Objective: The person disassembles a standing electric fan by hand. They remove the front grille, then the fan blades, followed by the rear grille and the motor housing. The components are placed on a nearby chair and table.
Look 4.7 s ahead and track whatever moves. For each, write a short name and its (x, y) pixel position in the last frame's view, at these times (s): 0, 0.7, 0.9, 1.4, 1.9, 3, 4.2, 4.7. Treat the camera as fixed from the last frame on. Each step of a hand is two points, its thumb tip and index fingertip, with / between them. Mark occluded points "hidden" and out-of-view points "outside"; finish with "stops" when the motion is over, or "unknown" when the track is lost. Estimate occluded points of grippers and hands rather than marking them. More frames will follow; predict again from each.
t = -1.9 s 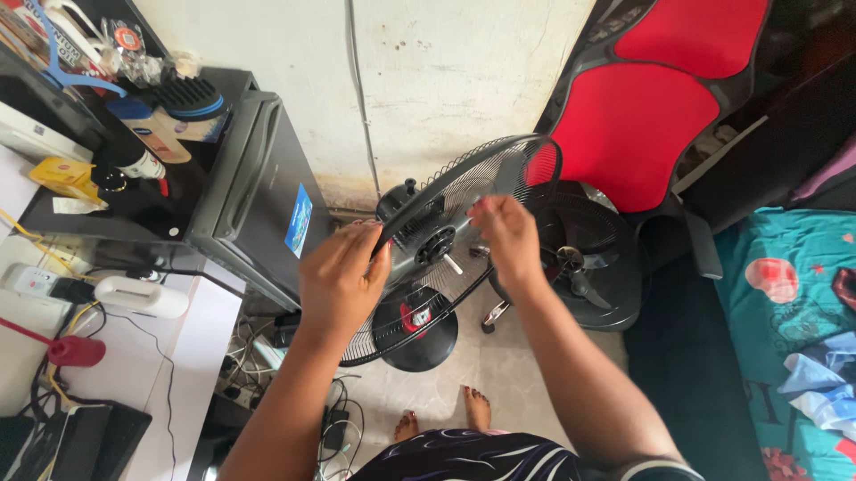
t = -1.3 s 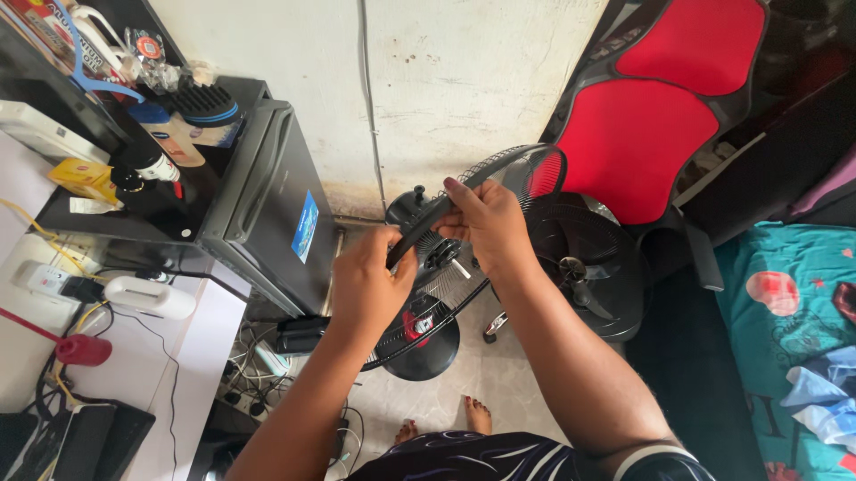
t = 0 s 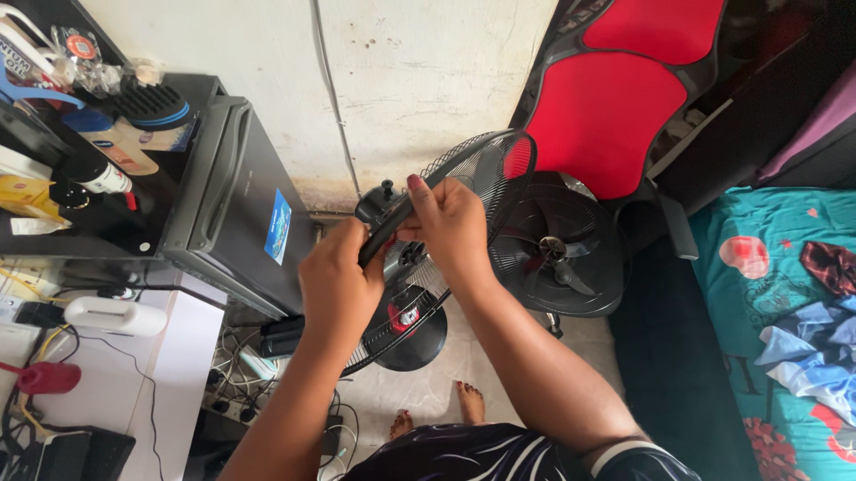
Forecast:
black plastic fan rim ring: (428, 251) (423, 252) (426, 254) (416, 276) (429, 256) (565, 338) (566, 244) (559, 246)
left hand: (381, 248)/(365, 243) (398, 245)/(369, 243) (388, 247)/(369, 236) (412, 261)/(375, 208) (392, 265)/(372, 203) (465, 365)/(462, 347) (530, 286)/(528, 288) (527, 284)/(526, 284)
right hand: (414, 177)/(417, 205) (428, 223)/(407, 205) (427, 218)/(406, 198) (429, 208)/(431, 211) (427, 217)/(430, 211) (702, 333)/(699, 313) (650, 298)/(646, 291) (628, 297)/(623, 293)

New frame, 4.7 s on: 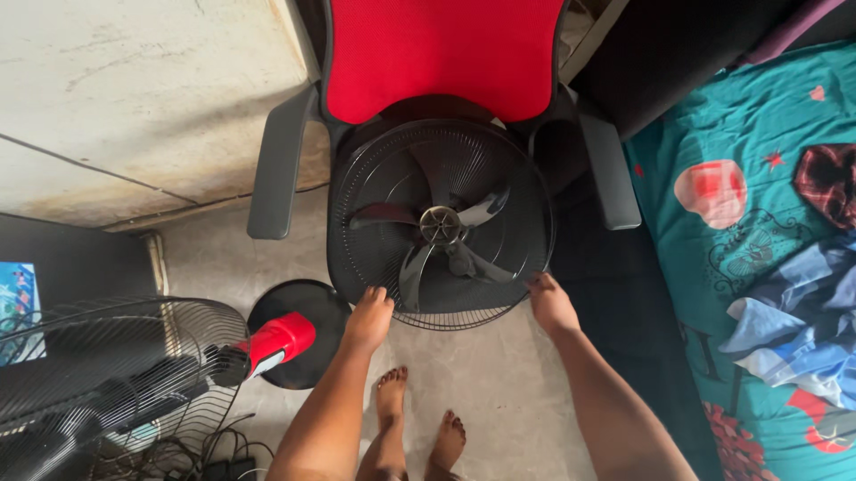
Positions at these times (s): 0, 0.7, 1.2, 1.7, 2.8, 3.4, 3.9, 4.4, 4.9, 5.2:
black wire rear fan grille: (67, 434) (67, 434) (67, 434) (67, 434) (67, 434) (49, 405) (49, 402) (44, 404) (53, 397) (52, 401)
black plastic ring lock nut: outside outside outside outside outside outside outside outside (19, 434) outside
left hand: (384, 310)/(385, 308) (392, 324)/(391, 305) (399, 340)/(412, 327) (371, 400)/(398, 383) outside outside outside outside outside outside
right hand: (533, 289)/(527, 281) (518, 313)/(518, 292) (561, 329)/(539, 313) (646, 372)/(565, 342) (67, 437)/(108, 399) outside outside/(18, 449) outside/(42, 430) outside/(79, 411) outside

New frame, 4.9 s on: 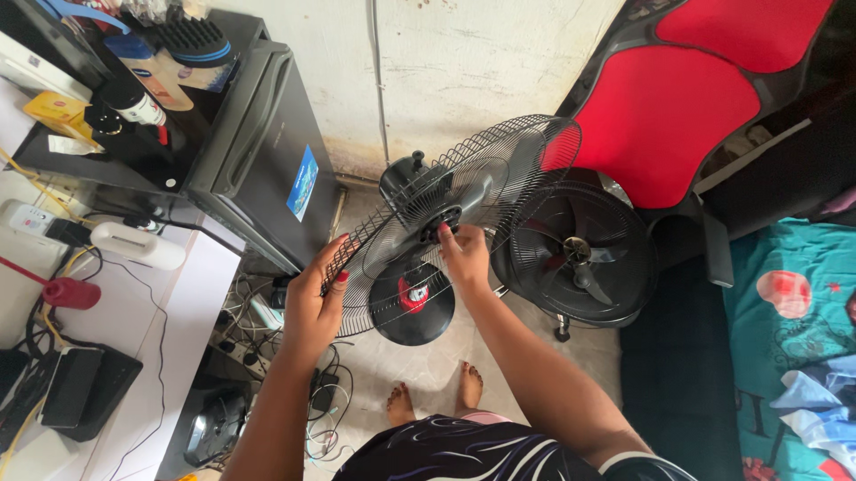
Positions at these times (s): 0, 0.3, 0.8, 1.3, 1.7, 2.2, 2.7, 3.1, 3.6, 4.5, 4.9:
black plastic ring lock nut: (444, 227) (443, 231) (445, 232) (442, 230) (445, 229) (444, 230) (445, 233) (444, 231) (445, 229) (460, 249) (467, 264)
right hand: (441, 231)/(458, 233) (438, 247)/(456, 223) (453, 221)/(445, 236) (433, 260)/(440, 247) (442, 232)/(462, 225) (438, 254)/(456, 232) (436, 243)/(459, 227) (452, 249)/(473, 223) (438, 239)/(459, 226) (484, 232)/(462, 236) (475, 242)/(469, 245)

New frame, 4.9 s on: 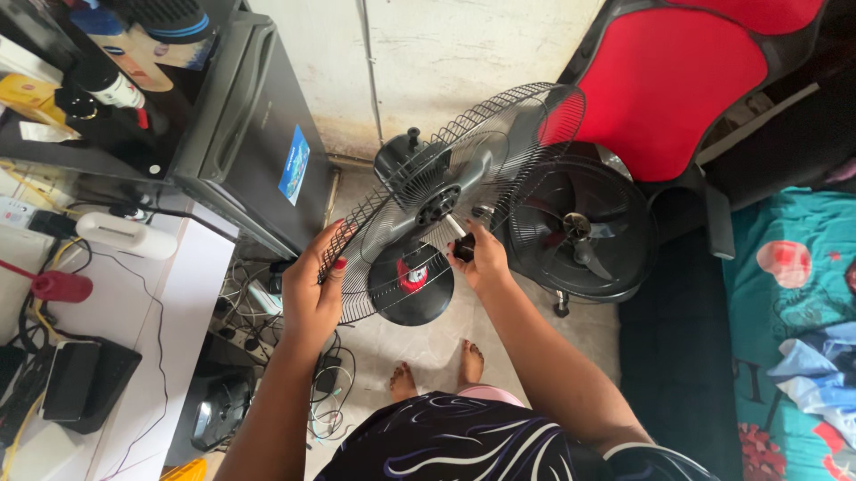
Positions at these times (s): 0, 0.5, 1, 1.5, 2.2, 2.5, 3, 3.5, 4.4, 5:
black wire rear fan grille: (437, 204) (446, 209) (455, 210) (466, 216) (472, 211) (486, 220) (619, 295) (748, 407) outside outside
black plastic ring lock nut: (464, 247) (460, 243) (467, 227) (497, 245) (593, 278) (592, 291) (664, 362) outside outside outside
left hand: (346, 256)/(338, 223) (353, 263)/(348, 232) (347, 264)/(342, 235) (341, 261)/(337, 236) (293, 240)/(304, 220) (295, 245)/(309, 225) (429, 265)/(435, 247) (568, 276)/(570, 267) outside outside
right hand: (471, 223)/(465, 227) (448, 220)/(450, 219) (442, 224)/(478, 205) (469, 239)/(499, 219) (610, 276)/(594, 284) (603, 287)/(591, 282) (678, 357)/(669, 350) outside outside outside

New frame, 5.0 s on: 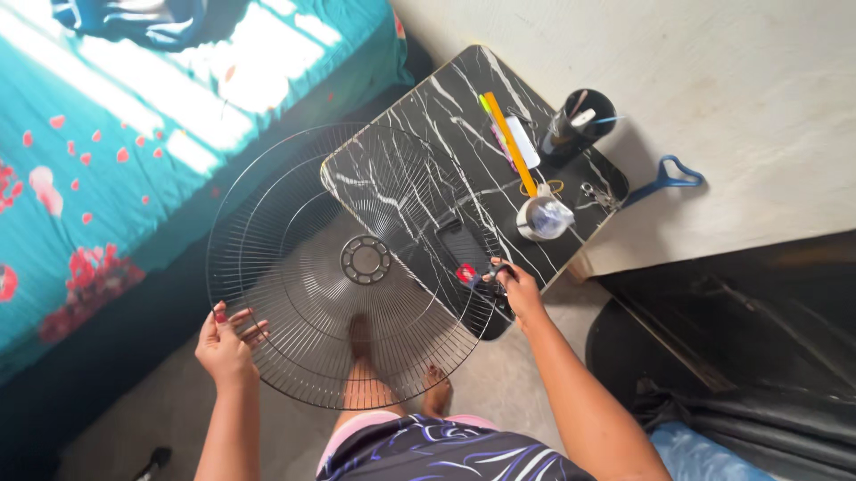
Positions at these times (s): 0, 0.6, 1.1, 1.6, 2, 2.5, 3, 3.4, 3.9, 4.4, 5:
black wire rear fan grille: (365, 259) (359, 226) (383, 239) (381, 227) (372, 228) (406, 227) (444, 181) (449, 153) (449, 153) (449, 153) (437, 171)
black plastic ring lock nut: (499, 278) (504, 330) (502, 351) (530, 374) (581, 349) (592, 279) (512, 227) (448, 226) (471, 239) (460, 237) (449, 233)
flat black device with red label: (461, 254) (461, 254) (512, 295) (537, 303) (577, 279) (585, 225) (579, 140) stops
round black fan blade cap: hidden hidden hidden hidden hidden hidden hidden (431, 212) (421, 231) (420, 232) (403, 220)
left hand: (220, 311)/(226, 301) (195, 280)/(198, 274) (217, 280)/(221, 275) (215, 274)/(221, 268) (218, 278)/(223, 273) (272, 258)/(274, 251) (338, 211)/(336, 202) (414, 196)/(411, 191) (412, 221)/(410, 213) (416, 232)/(406, 215) (402, 282)/(410, 274)
right hand: (501, 270)/(493, 260) (500, 332)/(512, 313) (500, 344)/(514, 339) (535, 363)/(537, 359) (583, 336)/(585, 334) (592, 263)/(597, 265) (513, 220)/(509, 214) (443, 199)/(438, 201) (472, 218)/(472, 216) (456, 232)/(465, 222) (505, 258)/(520, 248)

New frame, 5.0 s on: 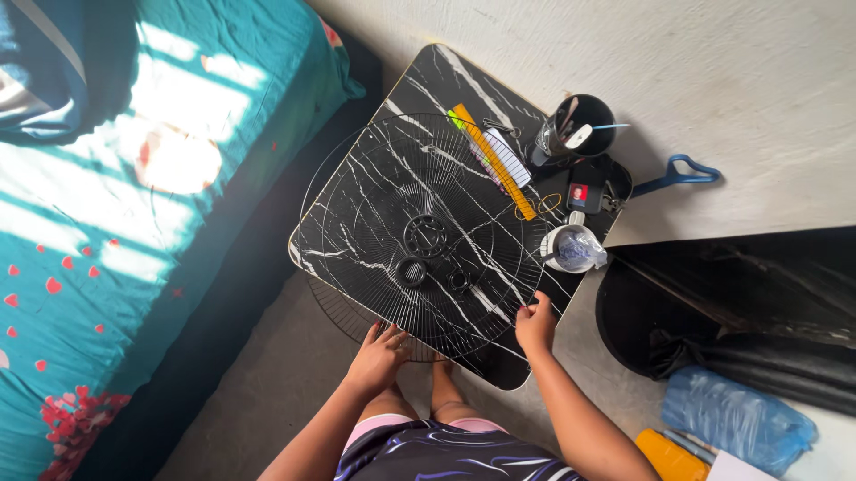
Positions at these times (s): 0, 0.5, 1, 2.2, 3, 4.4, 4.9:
black wire rear fan grille: (425, 237) (413, 247) (387, 270) hidden hidden hidden hidden
left hand: (403, 360)/(412, 346) (389, 369)/(391, 350) (317, 395)/(321, 378) outside outside outside outside
right hand: (521, 307)/(537, 292) (513, 309)/(534, 293) (396, 348)/(392, 338) outside outside outside outside

